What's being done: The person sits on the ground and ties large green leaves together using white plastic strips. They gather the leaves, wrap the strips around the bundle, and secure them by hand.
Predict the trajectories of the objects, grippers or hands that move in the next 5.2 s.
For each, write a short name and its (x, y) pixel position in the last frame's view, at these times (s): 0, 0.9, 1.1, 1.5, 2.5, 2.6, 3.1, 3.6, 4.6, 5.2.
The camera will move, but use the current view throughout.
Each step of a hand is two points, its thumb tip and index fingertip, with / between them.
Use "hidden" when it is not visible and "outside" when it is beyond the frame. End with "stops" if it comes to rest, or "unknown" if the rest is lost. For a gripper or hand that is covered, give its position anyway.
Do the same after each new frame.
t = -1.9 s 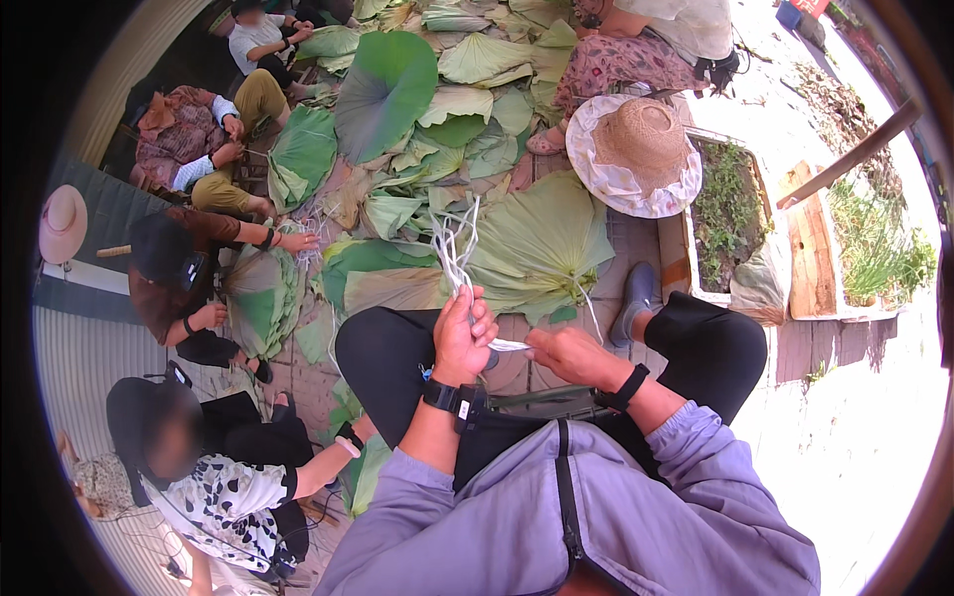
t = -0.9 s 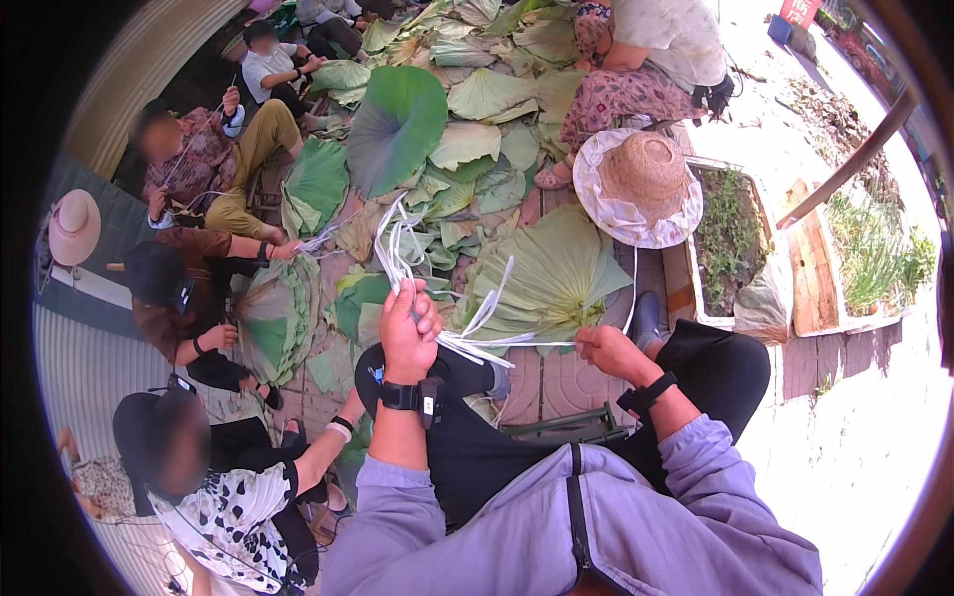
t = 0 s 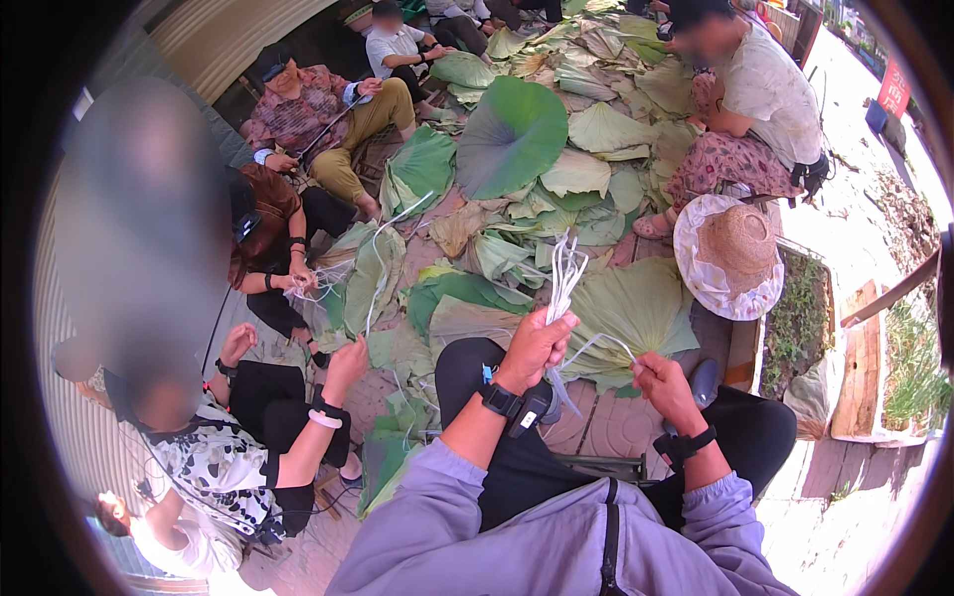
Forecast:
bundle of white plastic strips: (558, 310) (605, 338) (603, 335) (594, 333) (596, 331) (596, 330) (596, 330) (589, 317) (680, 330) (671, 333)
left hand: (572, 317)/(573, 323) (613, 359)/(612, 357) (610, 358)/(609, 355) (607, 349)/(605, 348) (606, 350)/(605, 350) (607, 351)/(605, 350) (605, 351)/(603, 352) (601, 333)/(601, 339) (625, 416)/(614, 411) (643, 386)/(645, 372)
right hand: (638, 368)/(634, 373) (627, 364)/(622, 371) (627, 364)/(624, 371) (632, 359)/(629, 366) (631, 365)/(626, 362) (629, 366)/(624, 363) (625, 369)/(622, 366) (631, 366)/(632, 359) (675, 324)/(665, 322) (659, 348)/(656, 354)

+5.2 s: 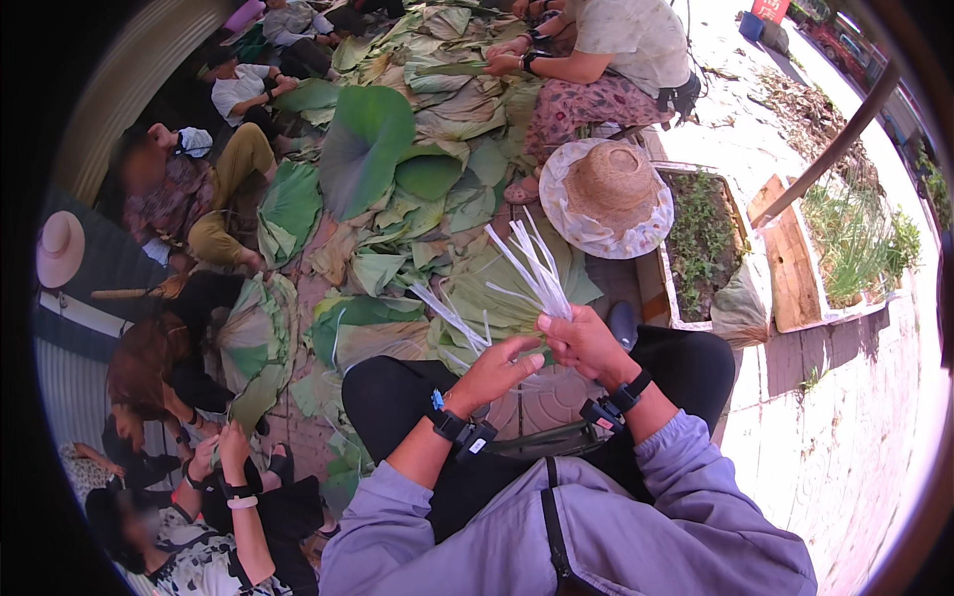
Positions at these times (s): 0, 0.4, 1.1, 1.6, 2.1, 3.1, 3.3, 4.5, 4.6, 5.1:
bundle of white plastic strips: (552, 301) (526, 330) (511, 339) (501, 341) (506, 352) (541, 360) (549, 364) (489, 411) (487, 407) (500, 409)
left hand: (541, 363)/(542, 346) (530, 335)/(545, 330) (512, 339)/(531, 344) (539, 360)/(547, 367) (553, 367)/(557, 375) (562, 372)/(567, 387) (571, 382)/(572, 397) (564, 435)/(566, 436) (558, 441)/(560, 443) (574, 455)/(575, 455)
right hand: (543, 320)/(543, 327) (529, 359)/(531, 368) (531, 383)/(530, 371) (541, 347)/(540, 350) (558, 334)/(558, 339) (575, 355)/(573, 355) (584, 367)/(583, 367) (592, 462)/(590, 447) (594, 457)/(594, 444) (599, 473)/(592, 469)

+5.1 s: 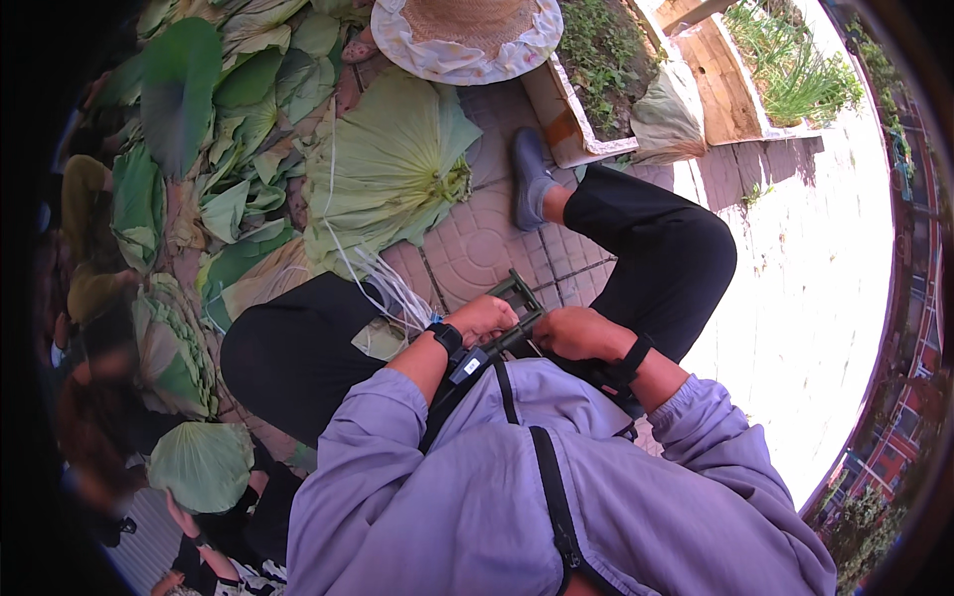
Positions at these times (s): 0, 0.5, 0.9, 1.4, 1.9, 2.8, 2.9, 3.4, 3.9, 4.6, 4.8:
bundle of white plastic strips: (411, 305) (416, 300) (425, 299) (424, 297) (445, 309) (456, 262) (459, 257) (477, 279) (498, 262) (502, 235) (491, 230)
left hand: (515, 327)/(515, 326) (519, 326)/(521, 322) (518, 323)/(524, 323) (519, 324)/(525, 322) (496, 302)/(498, 304) (472, 255)/(476, 253) (469, 247)/(472, 244) (495, 277)/(499, 276) (489, 267)/(492, 264) (496, 235)/(495, 228) (490, 235)/(485, 224)
right hand: (551, 347)/(541, 342) (558, 347)/(554, 344) (547, 313)/(548, 310) (536, 309)/(538, 303) (539, 296)/(536, 288) (543, 288)/(540, 278) (542, 271)/(539, 263) (525, 237)/(522, 237) (534, 245)/(533, 247) (527, 239)/(518, 196) (510, 251)/(495, 211)

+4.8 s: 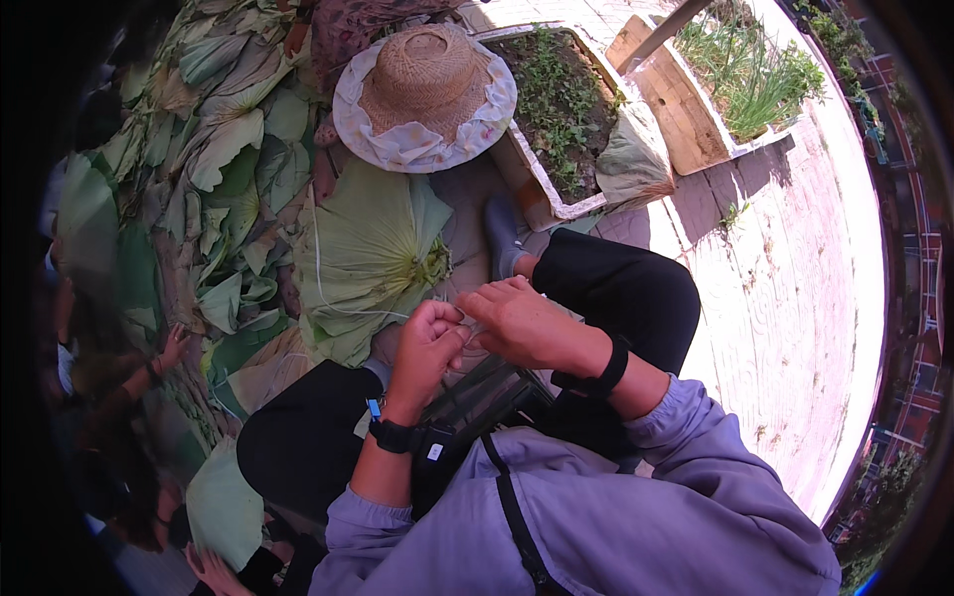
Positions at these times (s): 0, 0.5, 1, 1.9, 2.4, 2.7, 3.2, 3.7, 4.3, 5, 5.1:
bundle of white plastic strips: (465, 323) (458, 304) (556, 194) (678, 211) (671, 214) (645, 215) (670, 234) (673, 234) (586, 231) stops
left hand: (465, 328)/(460, 317) (450, 325)/(441, 300) (386, 327)/(370, 304) (420, 356)/(411, 342) (423, 364)/(414, 354) (427, 369)/(417, 358) (434, 369)/(425, 358) (447, 366)/(438, 354) stops
right hand: (484, 342)/(466, 307) (503, 280)/(507, 272) (645, 210)/(647, 222) (669, 275)/(672, 273) (668, 275)/(670, 274) (631, 271)/(628, 273) (670, 276)/(672, 279) (667, 271)/(668, 269) (561, 252)/(557, 254) (553, 250)/(547, 256) (554, 251)/(548, 256)

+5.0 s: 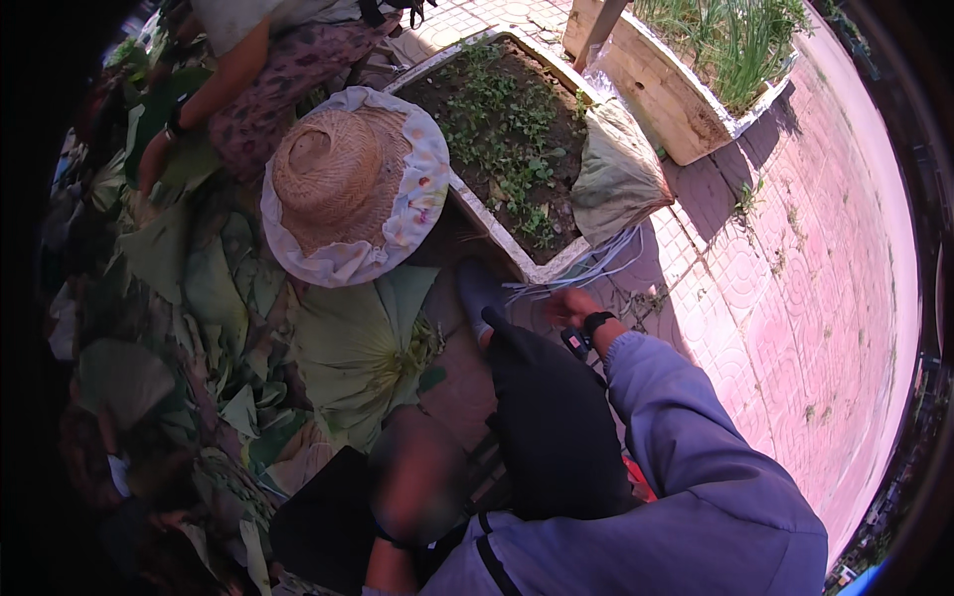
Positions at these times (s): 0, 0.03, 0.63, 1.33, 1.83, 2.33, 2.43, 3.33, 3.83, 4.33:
left hand: (446, 463)/(435, 448) (446, 463)/(435, 448) (448, 464)/(438, 450) (452, 462)/(441, 449) (451, 462)/(441, 447) (450, 460)/(438, 445) (448, 460)/(437, 445) (393, 428)/(387, 415) (400, 418)/(403, 412) outside
right hand: (553, 290)/(548, 297) (554, 291)/(549, 297) (592, 285)/(591, 281) (564, 290)/(563, 287) (555, 296)/(552, 291) (574, 288)/(569, 289) (583, 276)/(576, 276) outside (356, 428)/(354, 413) (352, 446)/(349, 435)

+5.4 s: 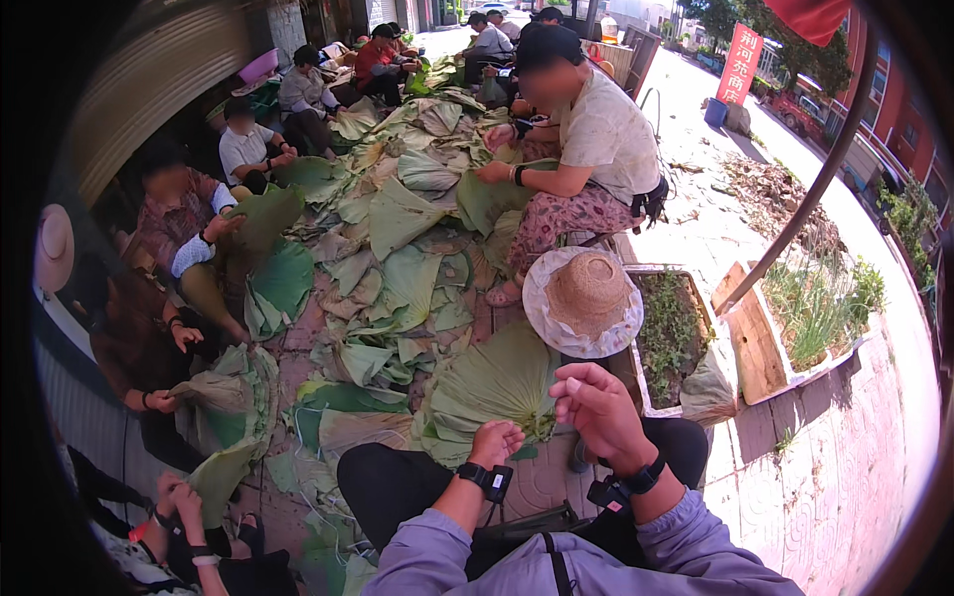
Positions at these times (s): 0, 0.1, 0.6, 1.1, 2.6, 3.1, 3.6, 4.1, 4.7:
left hand: (509, 422)/(511, 422) (509, 430)/(511, 429) (518, 441)/(519, 440) (507, 446)/(508, 445) (189, 362)/(193, 367) (145, 543)/(140, 540) (134, 339)/(138, 340) (470, 217)/(477, 217) (520, 434)/(511, 408)
right hand: (575, 387)/(564, 379) (555, 410)/(539, 400) (481, 339)/(472, 329) (539, 434)/(544, 435) (527, 415)/(529, 415) (522, 413)/(524, 410) (513, 389)/(512, 389) (537, 357)/(534, 357) (544, 424)/(539, 431)

